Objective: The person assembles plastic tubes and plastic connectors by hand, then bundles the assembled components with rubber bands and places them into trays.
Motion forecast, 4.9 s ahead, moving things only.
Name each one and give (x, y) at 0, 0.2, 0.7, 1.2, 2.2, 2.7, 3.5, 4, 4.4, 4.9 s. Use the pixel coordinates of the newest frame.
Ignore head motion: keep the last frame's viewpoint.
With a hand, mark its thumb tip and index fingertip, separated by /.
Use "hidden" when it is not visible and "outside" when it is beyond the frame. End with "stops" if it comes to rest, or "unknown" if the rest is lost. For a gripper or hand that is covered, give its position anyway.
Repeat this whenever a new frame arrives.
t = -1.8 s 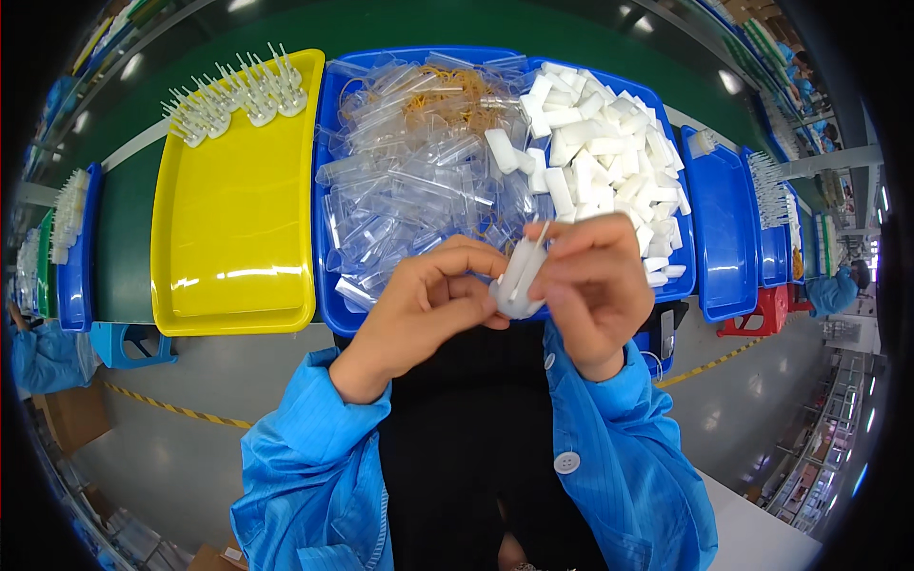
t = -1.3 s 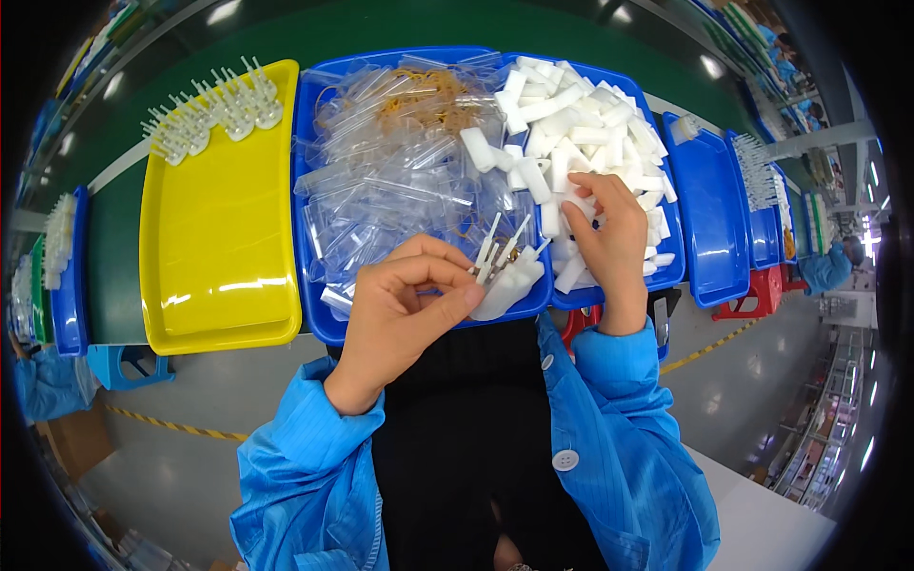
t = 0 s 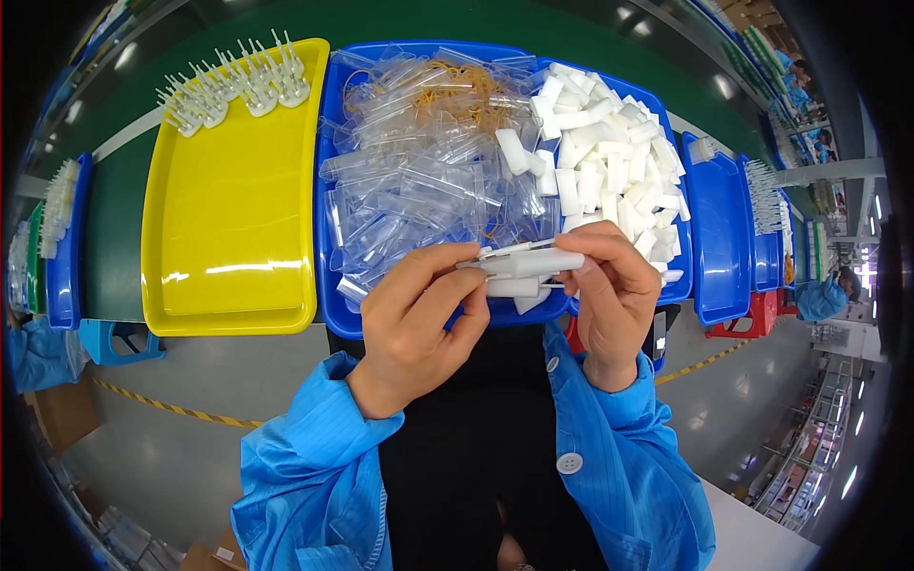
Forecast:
white multi-prong connector bundle: (513, 275) (510, 274) (502, 265) (490, 256) (503, 260) (513, 276) (511, 283) (509, 283) (512, 256) (517, 257)
white foam sleeve: (540, 263) (517, 257) (495, 252) (489, 249) hidden hidden hidden hidden hidden hidden
white foam sleeve: hidden hidden hidden (620, 229) (553, 249) (594, 279) (537, 256) (557, 247) (589, 271) (528, 253)
right hand: (568, 266)/(563, 249) (575, 257)/(564, 244) (511, 275)/(506, 236) (618, 234)/(631, 209) (523, 271)/(542, 236) (571, 285)/(576, 252) (556, 261)/(556, 253) (558, 251)/(568, 238) (593, 277)/(633, 262) (540, 271)/(560, 251)

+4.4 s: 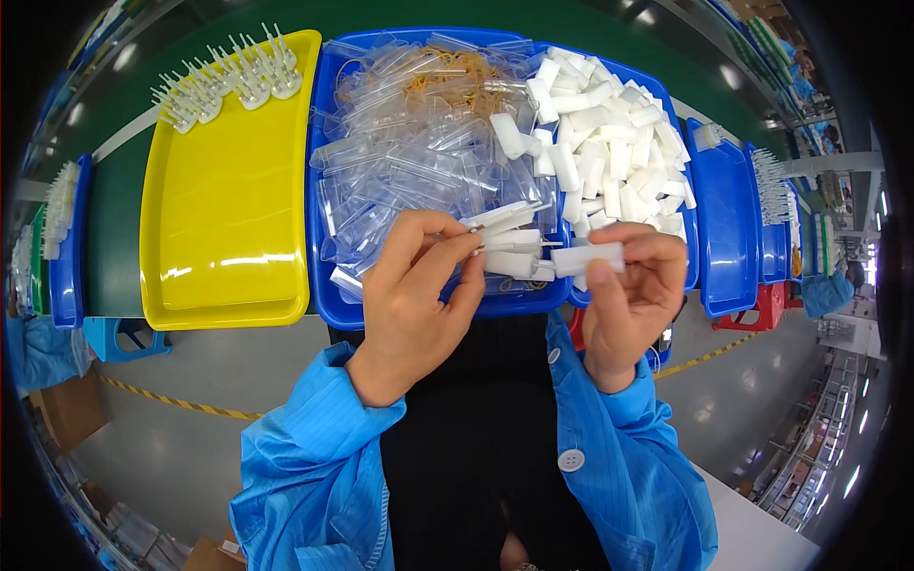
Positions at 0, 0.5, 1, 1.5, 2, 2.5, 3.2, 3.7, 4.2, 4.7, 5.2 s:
white multi-prong connector bundle: (507, 244) (512, 245) (512, 250) (517, 259) (519, 246) (503, 241) (496, 251) (510, 255) (512, 260) (445, 246) (442, 281)
white foam sleeve: (587, 258) (523, 240) (515, 246) hidden hidden hidden hidden hidden hidden hidden hidden
white foam sleeve: hidden hidden hidden hidden hidden hidden (549, 247) (516, 248) (512, 255) hidden hidden
left hand: (472, 261)/(479, 237) (480, 259)/(489, 238) (462, 264)/(486, 222) (466, 270)/(501, 237) (483, 264)/(488, 249) (466, 255)/(472, 237) (463, 265)/(467, 252) (472, 272)/(481, 255) (469, 284)/(479, 237) (436, 285)/(414, 222) (433, 307)/(421, 272)
right hand: (592, 265)/(633, 250) (536, 260)/(556, 238) (530, 268)/(543, 241) (525, 279)/(528, 253) (560, 262)/(556, 251) (545, 268)/(547, 249) (555, 274)/(561, 252) (525, 274)/(540, 255) (538, 273)/(551, 252) (576, 249)/(574, 207) (495, 311)/(502, 286)

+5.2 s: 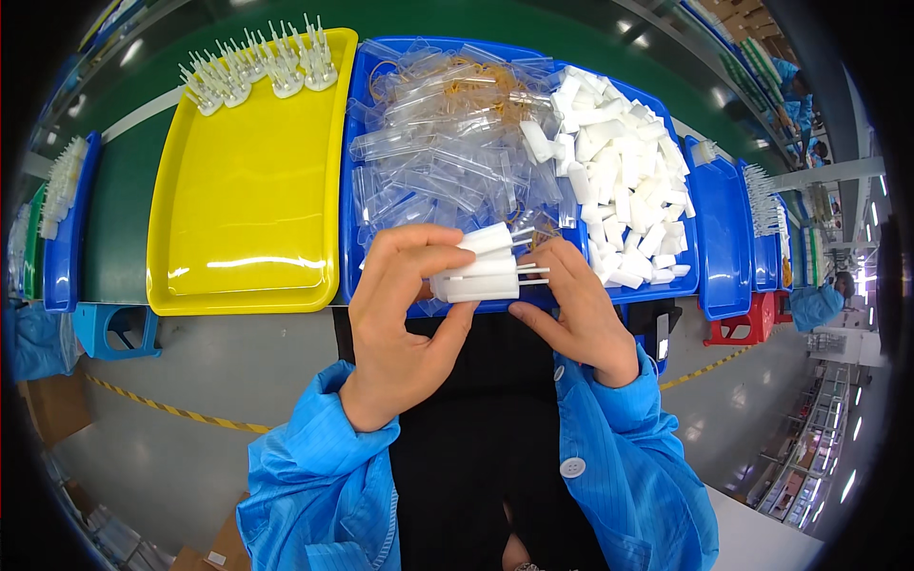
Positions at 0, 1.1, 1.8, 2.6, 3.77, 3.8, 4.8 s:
white multi-prong connector bundle: (483, 266) (481, 295) (466, 306) (463, 306) (491, 295) (493, 295) (472, 280)
clear plastic tube: hidden (566, 318) (565, 294) (533, 302) (517, 262) (520, 263) (479, 278)
left hand: (469, 293)/(467, 252) (493, 327)/(480, 292) (477, 327)/(475, 299) (475, 326)/(473, 297) (494, 334)/(493, 296) (495, 334)/(490, 296) (482, 319)/(452, 288)
right hand: (519, 305)/(527, 280) (543, 334)/(538, 299) (584, 300)/(583, 271) (542, 305)/(542, 281) (469, 335)/(540, 224) (470, 334)/(541, 226) (451, 317)/(505, 248)

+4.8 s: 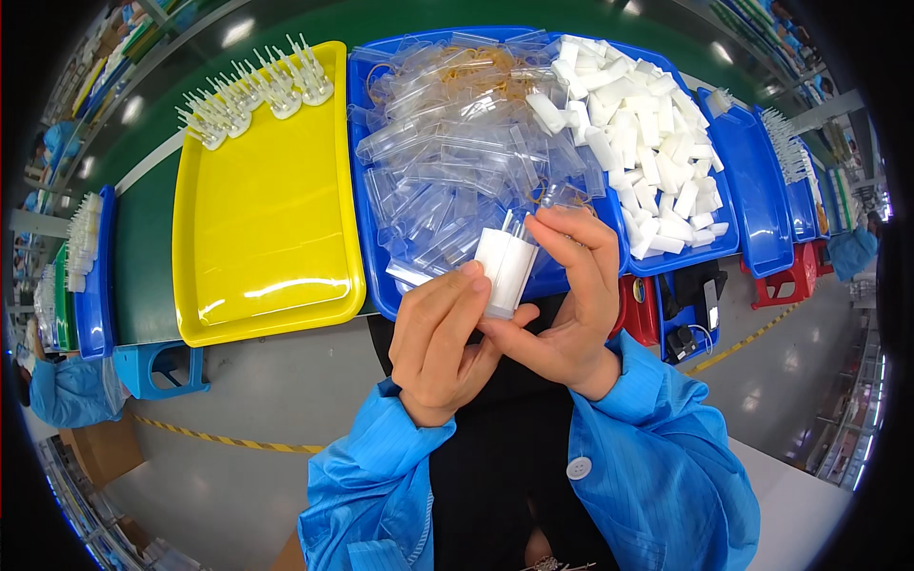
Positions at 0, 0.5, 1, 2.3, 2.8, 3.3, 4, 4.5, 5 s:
white multi-prong connector bundle: (504, 267) (466, 262) (483, 283) (480, 286) (478, 287) (476, 291) (478, 289) (473, 287) (476, 282)
clear plastic tube: hidden hidden (572, 244) (564, 261) (559, 265) (551, 281) (548, 273) (541, 262) (542, 267)
left hand: (522, 308)/(482, 277) (464, 299)/(434, 268) (484, 317)/(457, 305) (483, 311)/(473, 284) (480, 310)/(472, 281) (486, 314)/(472, 284) (490, 316)/(496, 281) (485, 309)/(489, 277) (484, 305)/(485, 281)
right hand: (489, 310)/(532, 227) (518, 175)/(533, 130) (561, 270)/(566, 219) (583, 260)/(584, 211) (587, 269)/(594, 222) (579, 292)/(589, 240) (566, 286)/(588, 239) (562, 266)/(566, 224) (556, 281)/(563, 238)

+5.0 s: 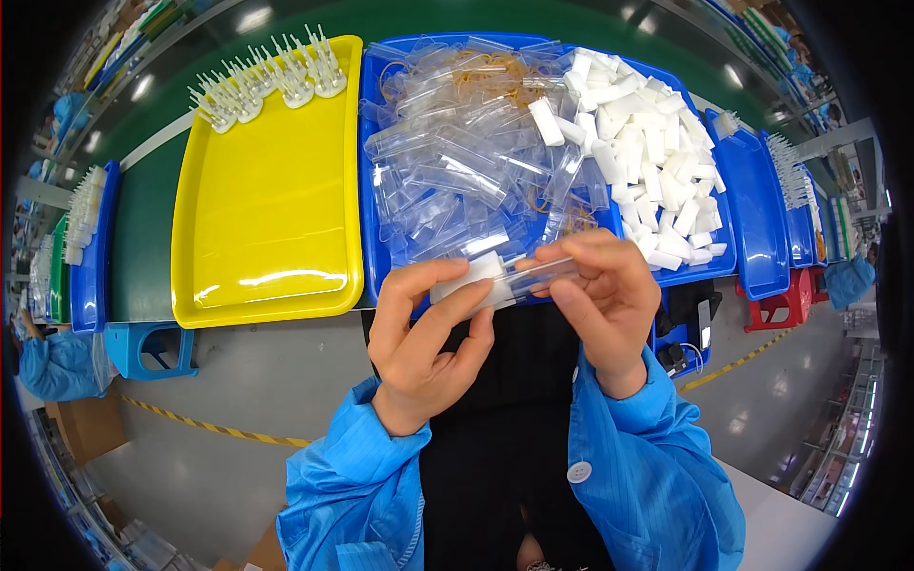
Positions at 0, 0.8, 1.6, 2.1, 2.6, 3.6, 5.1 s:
white multi-prong connector bundle: (473, 285) (498, 297) (506, 278) (502, 277) (495, 278) (479, 291) (476, 270)
clear plastic tube: (540, 276) (540, 269) (515, 266) (505, 275) hidden hidden hidden
left hand: (479, 309)/(483, 285) (505, 329)/(495, 289) (512, 313)/(481, 282) (516, 320)/(460, 273) (493, 314)/(482, 275) (484, 327)/(469, 298) (493, 301)/(481, 273)
right hand: (553, 290)/(562, 248) (563, 280)/(569, 236) (495, 318)/(534, 229) (491, 319)/(525, 244) (529, 299)/(540, 272) (574, 198)/(590, 175) (578, 274)/(570, 255)

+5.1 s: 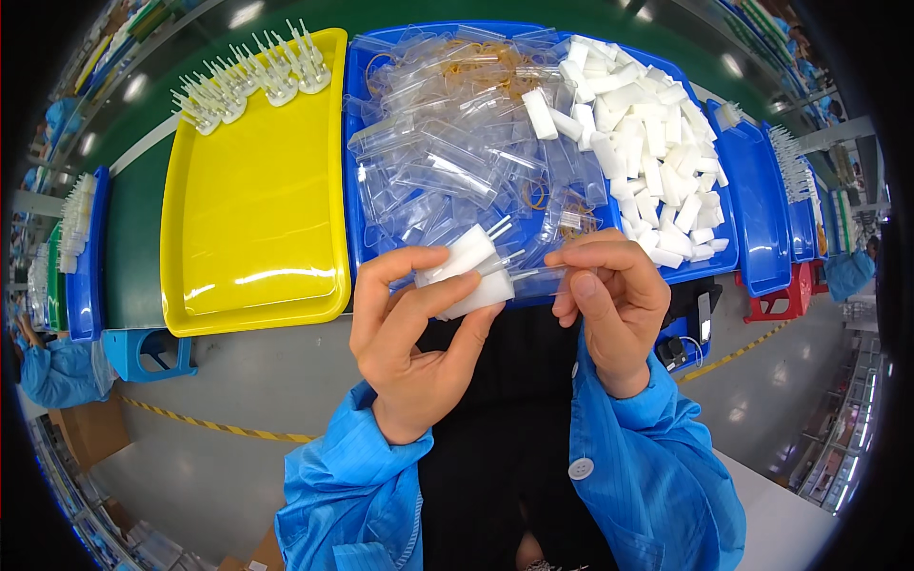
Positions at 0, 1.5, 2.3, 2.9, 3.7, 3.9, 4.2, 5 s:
white multi-prong connector bundle: (468, 274) (515, 272) (439, 254) (454, 274) (486, 271) (485, 271) (473, 281) (470, 285)
clear plastic tube: (543, 281) (525, 268) hidden hidden hidden hidden hidden hidden
clear plastic tube: hidden hidden hidden hidden (578, 255) (579, 288) (554, 282) (551, 287)
left hand: (487, 305)/(473, 278) (510, 305)/(454, 274) (449, 295)/(397, 243) (442, 315)/(420, 289) (495, 304)/(475, 274) (491, 304)/(475, 270) (477, 309)/(471, 279) (485, 309)/(468, 278)
right hand: (576, 278)/(568, 257) (495, 306)/(561, 220) (554, 268)/(545, 245) (551, 267)/(545, 241) (566, 279)/(567, 233) (566, 313)/(563, 262) (554, 314)/(544, 261) (561, 295)/(553, 263)

